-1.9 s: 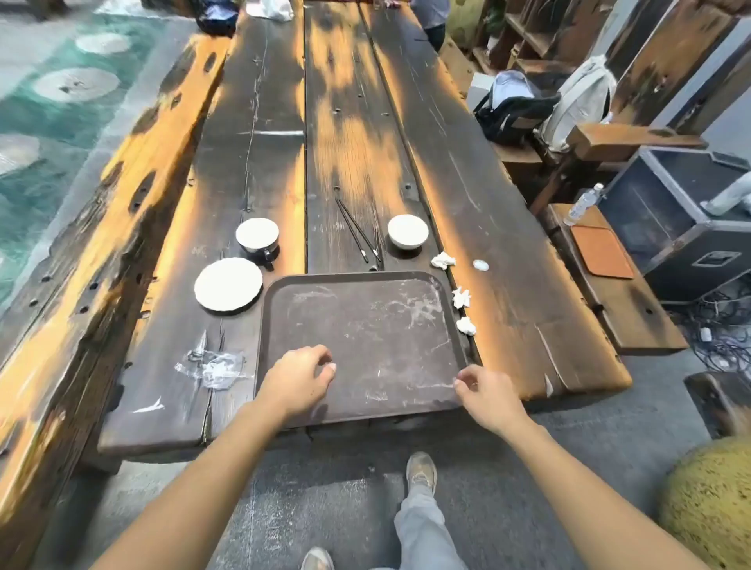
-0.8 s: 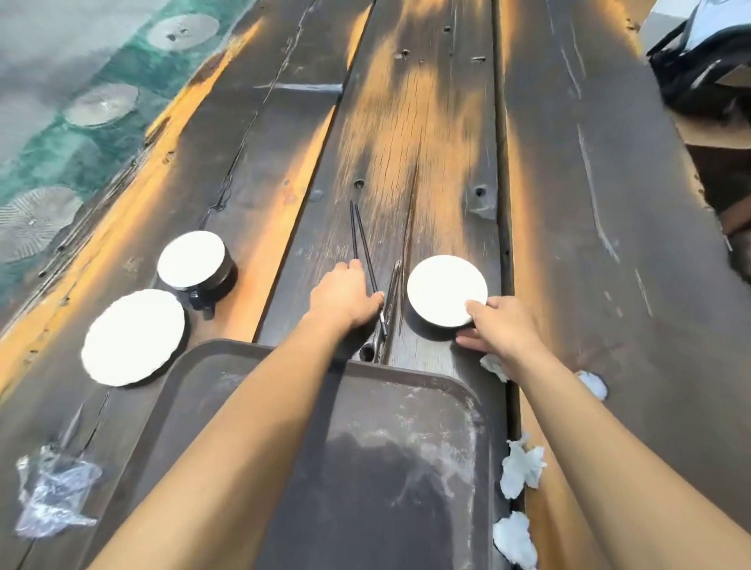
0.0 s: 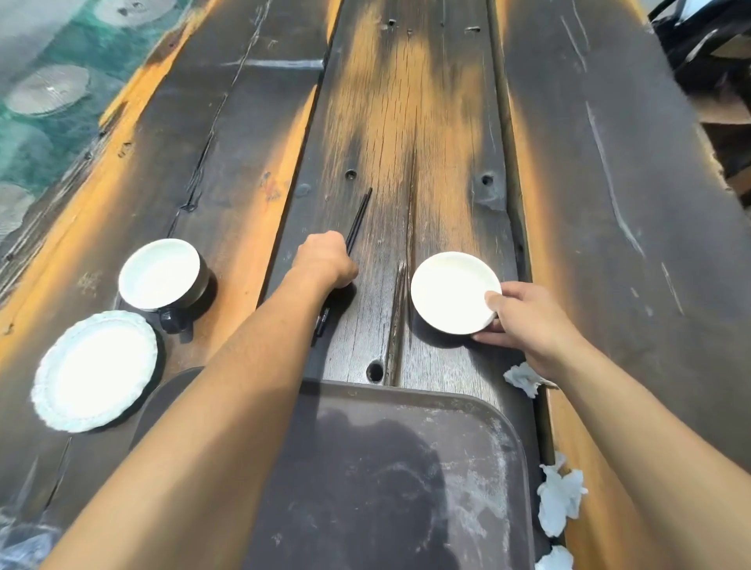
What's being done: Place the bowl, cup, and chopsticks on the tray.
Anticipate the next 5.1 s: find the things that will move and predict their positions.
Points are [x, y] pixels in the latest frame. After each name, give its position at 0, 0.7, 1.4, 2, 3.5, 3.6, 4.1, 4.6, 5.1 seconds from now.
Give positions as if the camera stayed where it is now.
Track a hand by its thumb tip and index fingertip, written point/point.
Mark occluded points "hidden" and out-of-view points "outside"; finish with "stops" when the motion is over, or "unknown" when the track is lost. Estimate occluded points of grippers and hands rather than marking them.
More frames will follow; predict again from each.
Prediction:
white bowl: [455, 293] [454, 302] [489, 404] [466, 479] [458, 478] stops
pair of black chopsticks: [344, 256] [356, 260] [327, 405] [329, 394] [329, 383] stops
white scalloped saucer: [95, 370] [95, 370] [95, 370] [95, 370] [95, 370] [95, 370] [95, 370] [115, 368] [124, 367]
left hand: [343, 266]/[335, 264] [326, 281]/[328, 278] [288, 419]/[315, 407] [291, 425]/[318, 405] [314, 435]/[296, 401] [300, 442]/[280, 408] [35, 479]/[45, 454] [30, 403]/[28, 387] [60, 398]/[67, 389]
right hand: [490, 296]/[480, 294] [492, 308]/[480, 301] [531, 416]/[509, 402] [507, 491]/[489, 476] [522, 457]/[520, 423] [502, 444]/[502, 405] [255, 388]/[257, 387] [155, 284]/[215, 271] [181, 289]/[188, 281]

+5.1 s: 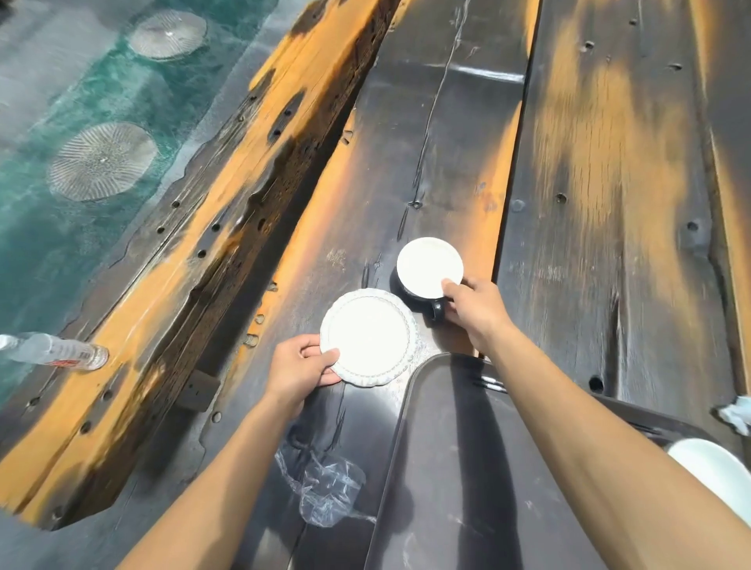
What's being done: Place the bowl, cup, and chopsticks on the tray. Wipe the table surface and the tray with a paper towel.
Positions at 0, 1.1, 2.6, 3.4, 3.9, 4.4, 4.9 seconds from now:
black cup with white inside: [428, 271] [519, 339] [475, 459] [480, 450] stops
white scalloped saucer: [368, 337] [446, 408] [465, 459] [465, 449] stops
left hand: [335, 356]/[334, 348] [405, 429]/[402, 415] [408, 471]/[413, 467] [407, 465]/[415, 460] [431, 468]/[424, 437] outside/[656, 535] outside/[638, 514]
right hand: [445, 284]/[446, 277] [545, 364]/[538, 348] [486, 489]/[502, 467] [492, 477]/[503, 459] [537, 503]/[543, 473] outside outside

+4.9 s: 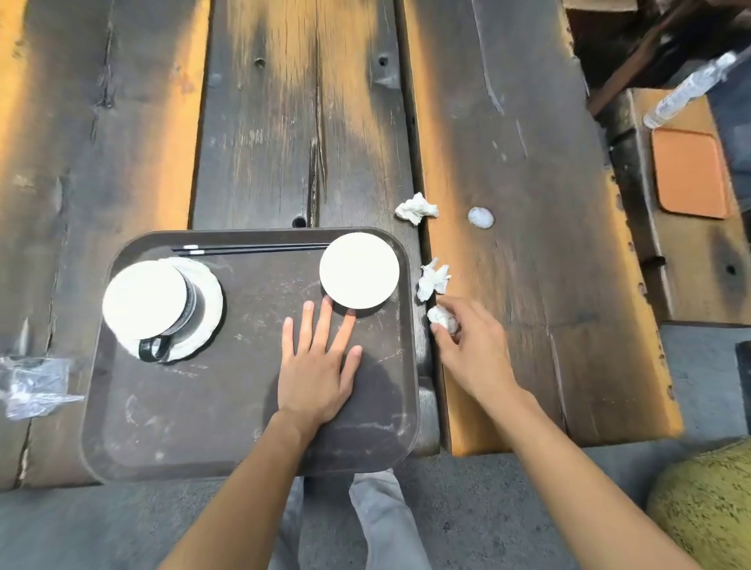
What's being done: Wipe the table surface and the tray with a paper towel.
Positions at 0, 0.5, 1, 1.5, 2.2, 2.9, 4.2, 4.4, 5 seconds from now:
clear plastic wrapper: [35, 385] [35, 385] [35, 385] [35, 385] [35, 385] [35, 385] [50, 369] [38, 375] [67, 383]
crumpled white paper towel: [415, 209] [415, 209] [408, 204] [428, 218] [362, 337] [346, 347] [354, 350] stops
crumpled white paper towel: [433, 280] [438, 281] [406, 212] [426, 221] [362, 337] [346, 347] [354, 350] stops
crumpled white paper towel: [441, 319] [439, 290] [406, 211] [426, 221] [362, 338] [345, 347] [354, 350] stops
left hand: [354, 348]/[345, 316] [351, 349]/[343, 316] [351, 348]/[343, 313] [352, 348]/[346, 312] [299, 363]/[293, 323] [288, 361]/[280, 322] [53, 386]/[17, 375] [19, 385]/[21, 390] [31, 394]/[31, 375]
right hand: [441, 325]/[440, 300] [444, 298]/[436, 280] [408, 224]/[403, 204] [434, 227]/[425, 208] [371, 358]/[358, 331] [337, 376]/[341, 349] [211, 402]/[230, 351] stops

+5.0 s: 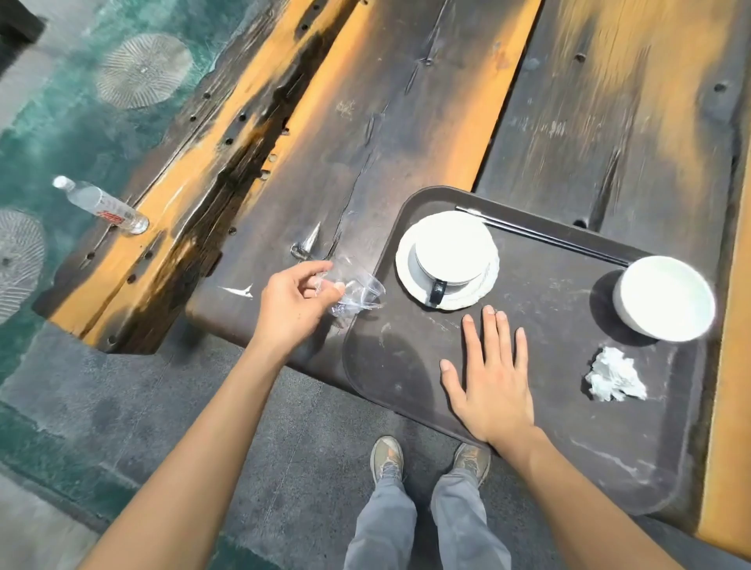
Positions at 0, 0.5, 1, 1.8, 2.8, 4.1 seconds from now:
clear plastic wrapper: [351, 291] [423, 346] [421, 349] [436, 353] [429, 351] hidden
crumpled white paper towel: [615, 375] [615, 375] [615, 375] [615, 375] [676, 349] outside
left hand: [345, 290]/[339, 273] [419, 340]/[402, 330] [421, 342]/[399, 322] [450, 357]/[441, 336] [548, 393]/[545, 361] outside
right hand: [450, 360]/[475, 320] [449, 362]/[473, 320] [450, 361]/[475, 319] [483, 364]/[489, 341] [725, 353]/[713, 355] outside

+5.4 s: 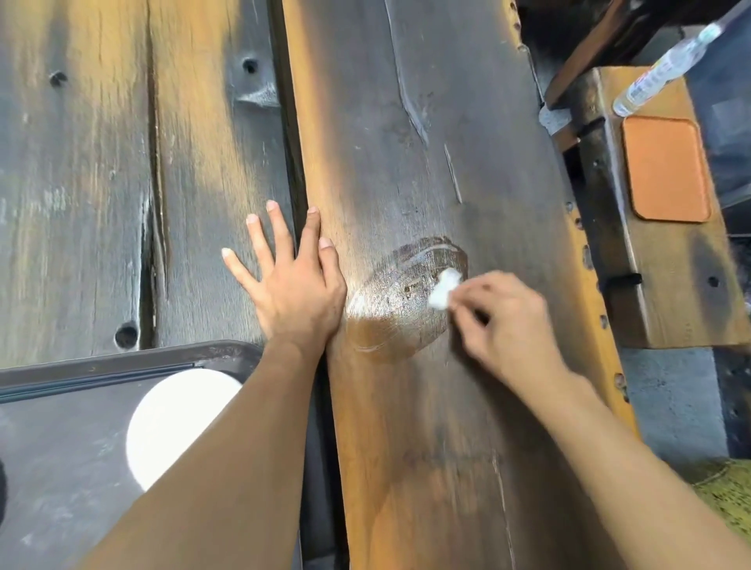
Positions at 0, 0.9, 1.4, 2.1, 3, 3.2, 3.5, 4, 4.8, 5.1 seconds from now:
crumpled white paper towel: [445, 289] [457, 251] [391, 293] [383, 299] [395, 262] [458, 252] [339, 395] [194, 544] [200, 536] [208, 542]
left hand: [320, 244]/[311, 211] [321, 243]/[312, 213] [320, 243]/[312, 210] [320, 243]/[312, 212] [285, 203]/[284, 226] [173, 230]/[167, 284] [76, 415]/[98, 371] [134, 529]/[139, 465] [134, 528]/[135, 464] outside/[108, 511]
right hand: [457, 301]/[452, 297] [466, 277]/[462, 270] [418, 301]/[414, 295] [404, 324]/[399, 320] [399, 292]/[396, 289] [469, 268]/[466, 262] [352, 425]/[348, 414] outside outside/[189, 557] [250, 532]/[259, 498]

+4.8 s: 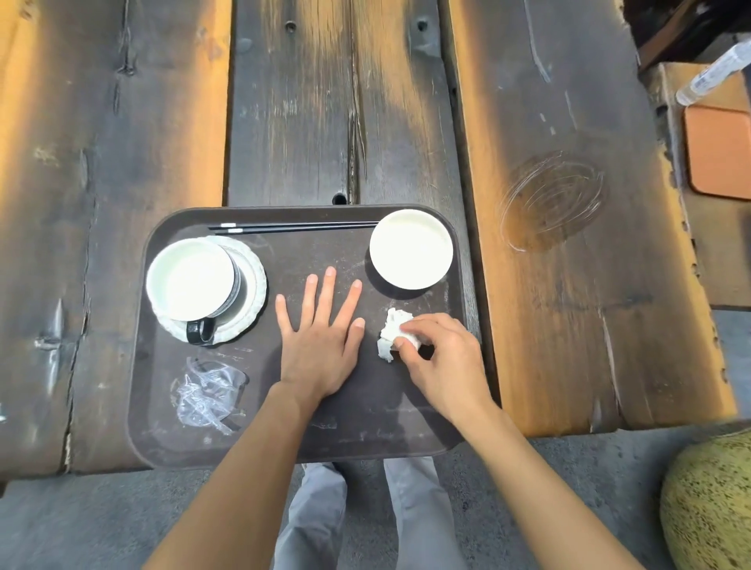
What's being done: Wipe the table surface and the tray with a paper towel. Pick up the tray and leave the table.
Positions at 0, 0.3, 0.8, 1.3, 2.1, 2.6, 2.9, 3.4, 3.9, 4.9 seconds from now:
dark brown tray: [300, 333] [300, 333] [300, 333] [318, 326] [312, 354] [241, 499] outside outside outside outside
white bowl: [411, 249] [411, 249] [411, 249] [411, 249] [400, 256] [289, 357] [87, 552] outside hidden hidden
pair of black chopsticks: [293, 227] [293, 227] [293, 227] [293, 227] [273, 249] [127, 396] outside outside hidden hidden
black cup with white inside: [194, 282] [194, 282] [194, 282] [194, 282] [176, 320] [21, 550] outside outside outside outside
white scalloped saucer: [211, 291] [211, 291] [211, 291] [211, 291] [198, 327] [76, 525] outside outside outside outside
clear plastic wrapper: [209, 394] [209, 394] [209, 394] [209, 394] [207, 447] outside outside outside outside outside
crumpled white paper towel: [399, 329] [404, 334] [404, 334] [404, 334] [407, 345] [349, 454] outside outside outside outside
crumpled white paper towel: [393, 337] [393, 337] [393, 337] [393, 337] [406, 346] [349, 456] outside outside outside outside
crumpled white paper towel: [393, 337] [393, 337] [393, 337] [393, 337] [406, 346] [349, 456] outside outside outside outside
left hand: [355, 319]/[352, 281] [355, 335]/[352, 295] [133, 356]/[138, 338] [138, 312]/[137, 329] [118, 363]/[120, 383] outside outside outside unknown
right hand: [402, 341]/[403, 330] [453, 309]/[456, 292] [455, 308]/[463, 297] [454, 301]/[461, 306] [453, 294]/[463, 308] [386, 353]/[407, 362] [264, 443]/[296, 442] outside outside outside

